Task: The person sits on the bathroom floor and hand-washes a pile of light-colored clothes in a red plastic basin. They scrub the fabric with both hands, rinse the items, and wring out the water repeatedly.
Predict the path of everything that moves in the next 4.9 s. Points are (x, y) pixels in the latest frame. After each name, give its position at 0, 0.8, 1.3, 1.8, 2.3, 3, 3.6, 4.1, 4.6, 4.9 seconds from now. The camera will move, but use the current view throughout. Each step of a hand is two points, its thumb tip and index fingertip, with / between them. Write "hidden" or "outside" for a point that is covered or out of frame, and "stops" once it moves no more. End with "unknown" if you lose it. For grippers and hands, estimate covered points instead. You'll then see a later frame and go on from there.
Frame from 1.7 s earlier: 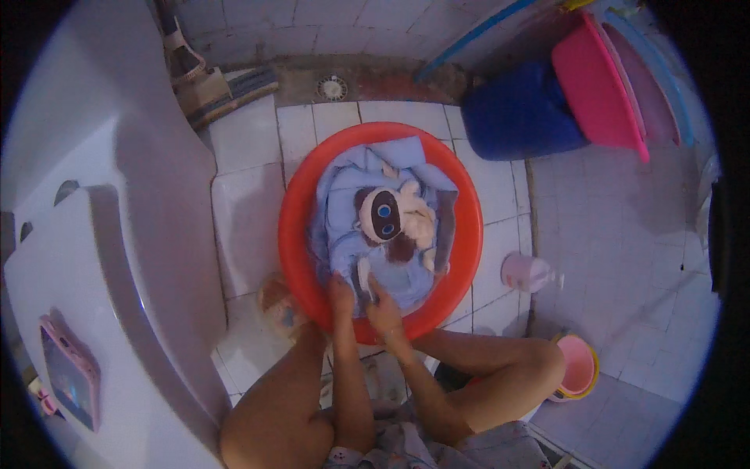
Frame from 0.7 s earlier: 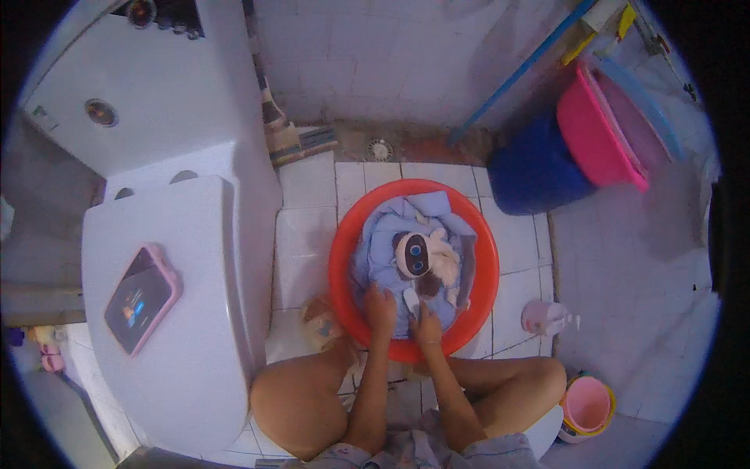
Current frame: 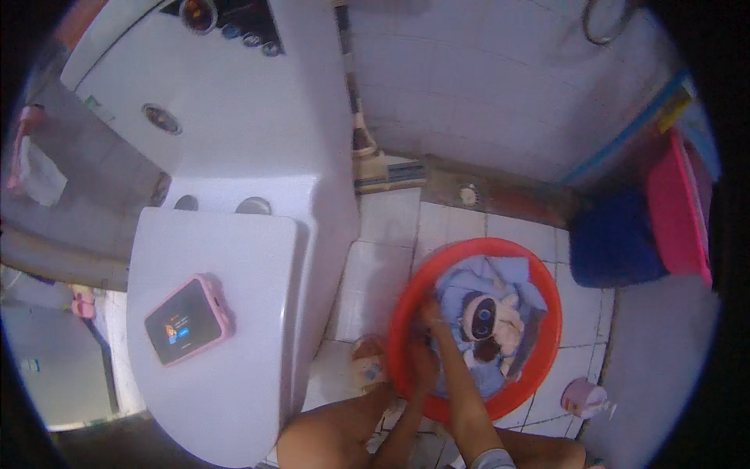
left hand: (430, 346)/(425, 333) (432, 343)/(429, 333) (461, 340)/(460, 326) (443, 322)/(468, 318) (495, 337)/(488, 338) (452, 415)/(454, 398) (170, 310)/(175, 270) (195, 321)/(190, 276) (200, 313)/(193, 273) (200, 303)/(191, 273)
right hand: (416, 302)/(415, 301) (427, 300)/(429, 299) (483, 344)/(489, 331) (518, 326)/(508, 326) (543, 344)/(535, 337) (493, 352)/(514, 339) (490, 350)/(498, 336) (495, 355)/(506, 342) (500, 360)/(512, 345) (501, 363)/(513, 350)

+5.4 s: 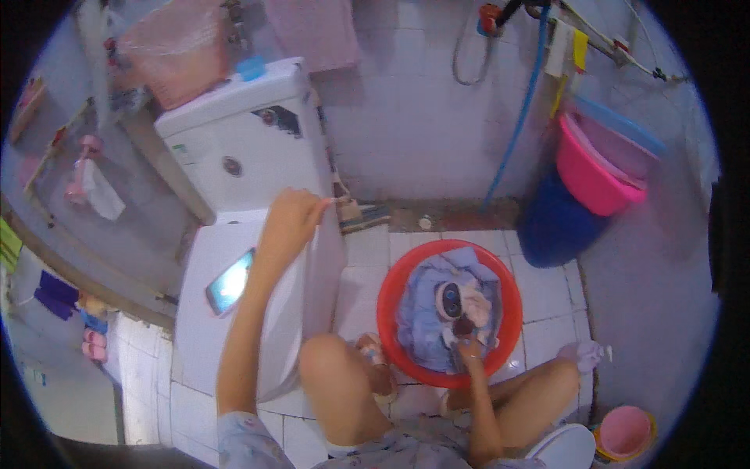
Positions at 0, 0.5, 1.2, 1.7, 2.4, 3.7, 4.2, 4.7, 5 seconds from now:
white scrub brush: (451, 340) (450, 342) (432, 340) (429, 343) (423, 323) (442, 345) (441, 361) (439, 350) (426, 346)
left hand: (336, 205)/(322, 220) (434, 328)/(427, 324) (407, 342)/(401, 343) (416, 339)/(407, 336) (418, 343)/(414, 337) (416, 342)/(413, 342) (420, 346)/(416, 349) (412, 336)/(412, 343) (411, 333)/(409, 339)
right hand: (465, 342)/(471, 334) (449, 360)/(455, 345) (429, 357)/(432, 339) (429, 361)/(435, 340) (425, 339)/(427, 321) (434, 357)/(441, 344) (440, 370)/(446, 361) (436, 363)/(444, 348) (435, 363)/(441, 350)

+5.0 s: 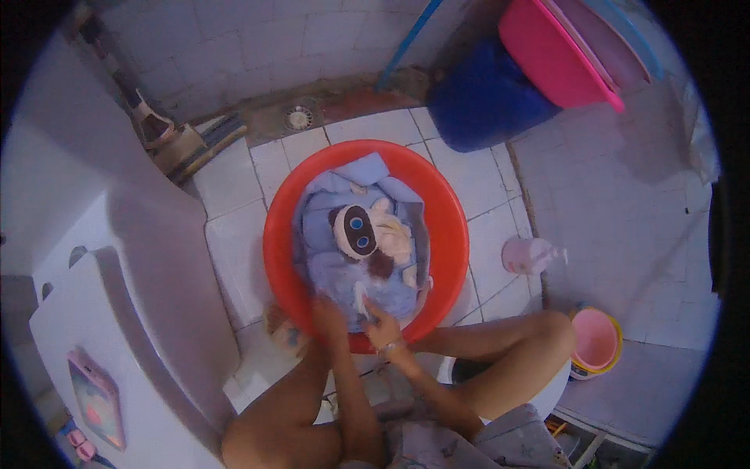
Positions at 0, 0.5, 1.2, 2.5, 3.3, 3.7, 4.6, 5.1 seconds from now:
cream and brown plush cat toy: (374, 234) (374, 234) (374, 234) (374, 234) (374, 234) (374, 234) (390, 235) (430, 254)
white scrub brush: (361, 300) (367, 277) (379, 283) (379, 283) (365, 278) (382, 279) (392, 292) (413, 291)
left hand: (336, 291)/(336, 295) (331, 293)/(331, 298) (328, 293)/(326, 296) (322, 288)/(321, 297) (324, 288)/(322, 297) (324, 289)/(320, 299) (374, 239)/(342, 232) (436, 265)/(412, 238)
right hand: (380, 320)/(381, 298) (364, 305)/(366, 283) (376, 307)/(378, 286) (377, 302)/(379, 284) (372, 296)/(375, 281) (382, 298)/(384, 278) (382, 302)/(389, 283) (438, 258)/(416, 248)

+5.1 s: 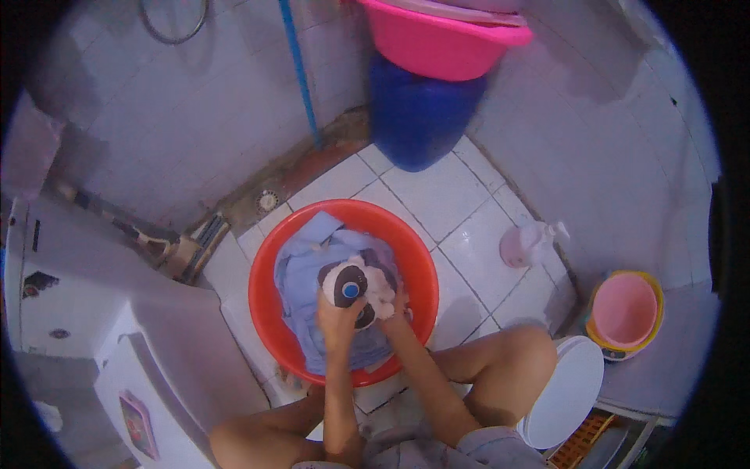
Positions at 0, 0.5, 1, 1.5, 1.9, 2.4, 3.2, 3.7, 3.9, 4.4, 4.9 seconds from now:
cream and brown plush cat toy: (359, 290) (370, 263) (353, 282) (349, 295) (339, 305) (337, 308) (340, 315) (337, 313) (331, 322) (350, 319) (344, 307)
white scrub brush: (365, 324) (382, 318) stops
left hand: (362, 298)/(335, 282) (371, 269)/(347, 251) (354, 293)/(331, 282) (328, 296)/(321, 299) (328, 310)/(344, 300) (329, 315)/(339, 306) (321, 314)/(333, 305) (326, 315)/(326, 311) (319, 318)/(322, 309) (319, 316)/(334, 310) (321, 295)/(318, 285)
right hand: (401, 282)/(382, 279) (408, 250)/(397, 254) (375, 260)/(391, 254) (373, 275)/(365, 276) (335, 321)/(347, 311) (342, 308)/(346, 311) (332, 307)/(338, 305) (341, 307)/(343, 312) (354, 301)/(337, 310) (349, 284)/(336, 290) (348, 268)/(341, 269)

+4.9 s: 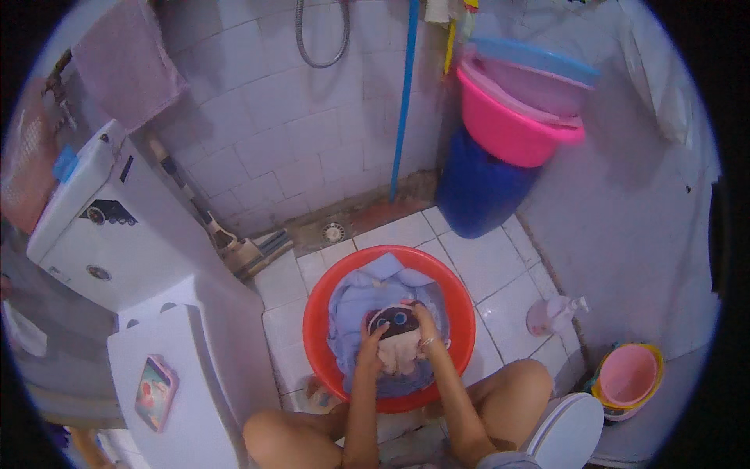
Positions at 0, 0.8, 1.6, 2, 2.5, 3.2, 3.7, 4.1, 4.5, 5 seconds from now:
cream and brown plush cat toy: (396, 338) (413, 307) (410, 292) (404, 296) (395, 288) (412, 264) (413, 261) (400, 251) (420, 265) (408, 277)
left hand: (382, 322)/(377, 314) (405, 272)/(403, 269) (401, 261)/(400, 247) (388, 253)/(385, 250) (383, 239)/(384, 243) (403, 254)/(395, 235) (392, 245)/(391, 230) (393, 247)/(375, 227) (396, 253)/(384, 234) (410, 255)/(395, 241)
right hand: (410, 304)/(401, 305) (426, 260)/(415, 267) (427, 247)/(436, 235) (420, 250)/(414, 250) (418, 242)/(408, 247) (443, 218)/(443, 205) (416, 234)/(421, 226) (404, 237)/(414, 220) (445, 241)/(426, 229) (430, 242)/(441, 229)

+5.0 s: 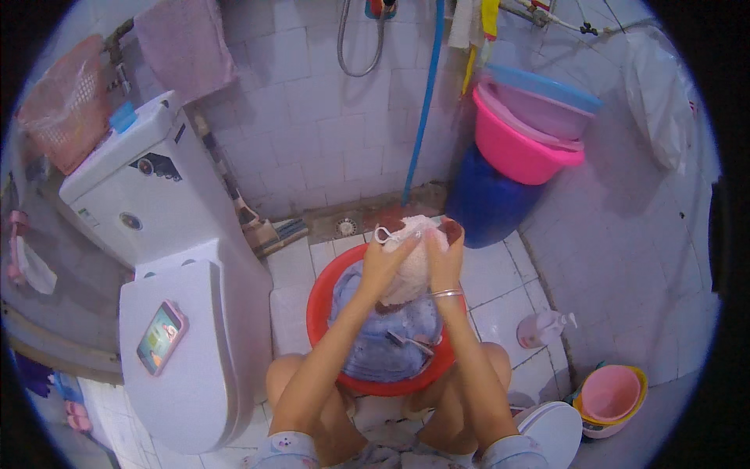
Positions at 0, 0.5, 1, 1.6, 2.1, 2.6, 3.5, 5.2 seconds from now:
cream and brown plush cat toy: (409, 258) (407, 269) (376, 327) (363, 334) (376, 331) (378, 330) (382, 328) (376, 334)
white scrub brush: (408, 341) (408, 341) (410, 340) (411, 340) (432, 317) (379, 331) (376, 336) (381, 347)
left hand: (412, 238)/(402, 227) (393, 226)/(390, 231) (372, 313)/(365, 304) (338, 320)/(342, 318) (354, 320)/(363, 319) (359, 329)/(359, 326) stops
right hand: (430, 230)/(441, 222) (434, 220)/(425, 232) (396, 290)/(387, 300) (420, 346)/(423, 337) (428, 326)/(432, 317) (372, 333)/(374, 317) (371, 339)/(367, 322) (373, 347)/(371, 329)

